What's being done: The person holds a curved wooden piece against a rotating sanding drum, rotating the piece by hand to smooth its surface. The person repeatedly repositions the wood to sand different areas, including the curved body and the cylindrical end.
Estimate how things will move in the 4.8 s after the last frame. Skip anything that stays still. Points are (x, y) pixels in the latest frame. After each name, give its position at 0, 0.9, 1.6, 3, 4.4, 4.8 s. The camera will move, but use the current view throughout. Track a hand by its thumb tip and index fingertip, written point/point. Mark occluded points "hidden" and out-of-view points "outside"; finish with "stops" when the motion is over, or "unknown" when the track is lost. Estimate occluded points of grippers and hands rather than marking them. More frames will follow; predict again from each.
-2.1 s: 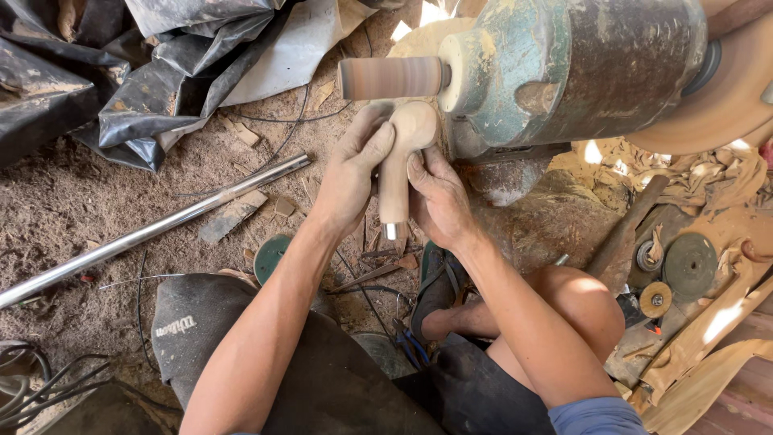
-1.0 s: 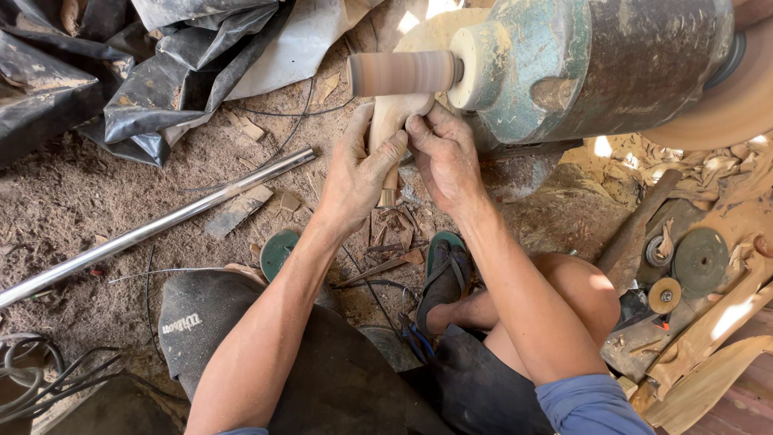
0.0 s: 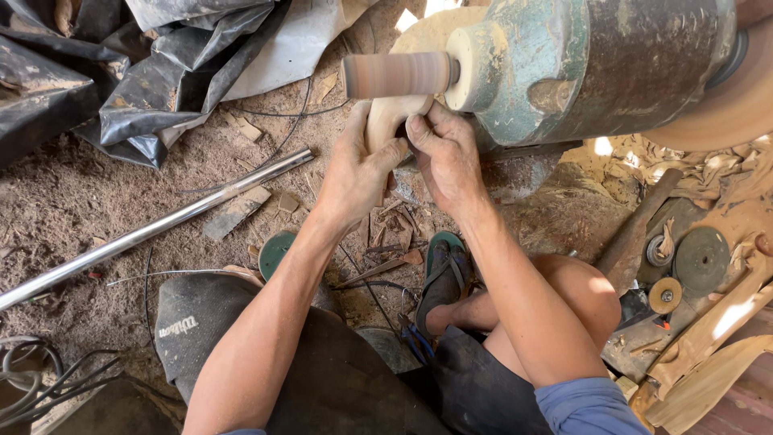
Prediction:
left hand: (404, 144)/(392, 106) (396, 159)/(369, 101) (387, 158)/(380, 100) (384, 154)/(382, 96) (388, 143)/(379, 104) (366, 135)/(368, 109)
right hand: (414, 115)/(399, 102) (408, 126)/(393, 109) (409, 134)/(396, 113) (403, 135)/(397, 105) (412, 148)/(412, 110) (408, 144)/(404, 114)

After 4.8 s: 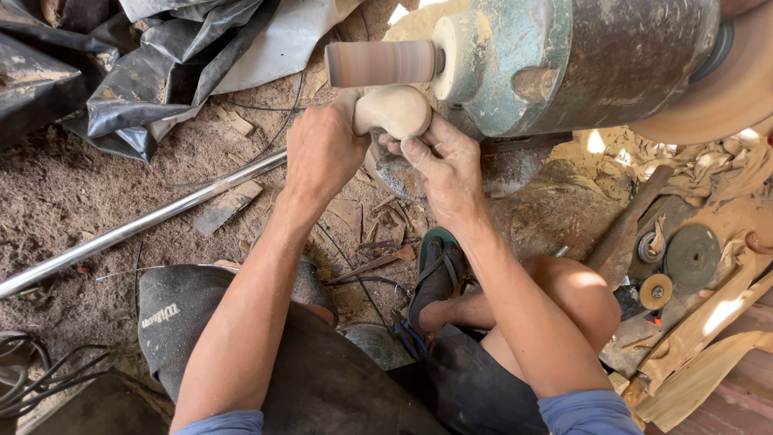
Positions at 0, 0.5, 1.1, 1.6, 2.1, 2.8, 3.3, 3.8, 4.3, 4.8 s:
curved wooden handle with metal ferrule: (379, 108) (369, 99) (376, 107) (367, 100) (370, 104) (366, 97) (366, 93) (376, 92) (379, 90) (383, 95)
left hand: (360, 131)/(362, 104) (340, 119)/(339, 122) (346, 122)/(352, 110) (340, 123)/(341, 123) (339, 119)/(339, 114) (308, 94)/(314, 99) (307, 73)/(322, 81) (325, 70)/(326, 69) (313, 57)/(318, 56) (328, 65)/(329, 58)
right hand: (402, 140)/(398, 110) (399, 115)/(389, 93) (404, 146)/(401, 109) (404, 105)/(389, 90) (402, 131)/(394, 101) (388, 127)/(381, 100) (382, 112)/(373, 90) (386, 132)/(382, 96) (381, 120)/(376, 91) (387, 141)/(384, 102)

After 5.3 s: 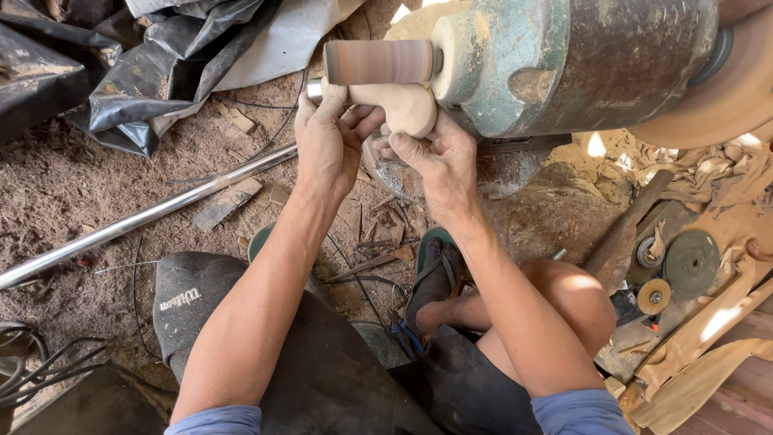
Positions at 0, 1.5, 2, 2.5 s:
curved wooden handle with metal ferrule: (383, 97) (405, 148) (404, 137) (408, 101)
left hand: (335, 78)/(337, 80) (400, 194)/(404, 173) (374, 99)/(389, 84) (377, 74)/(389, 69)
right hand: (397, 135)/(397, 108) (425, 136)/(402, 112) (428, 125)/(399, 122) (438, 109)/(403, 93)

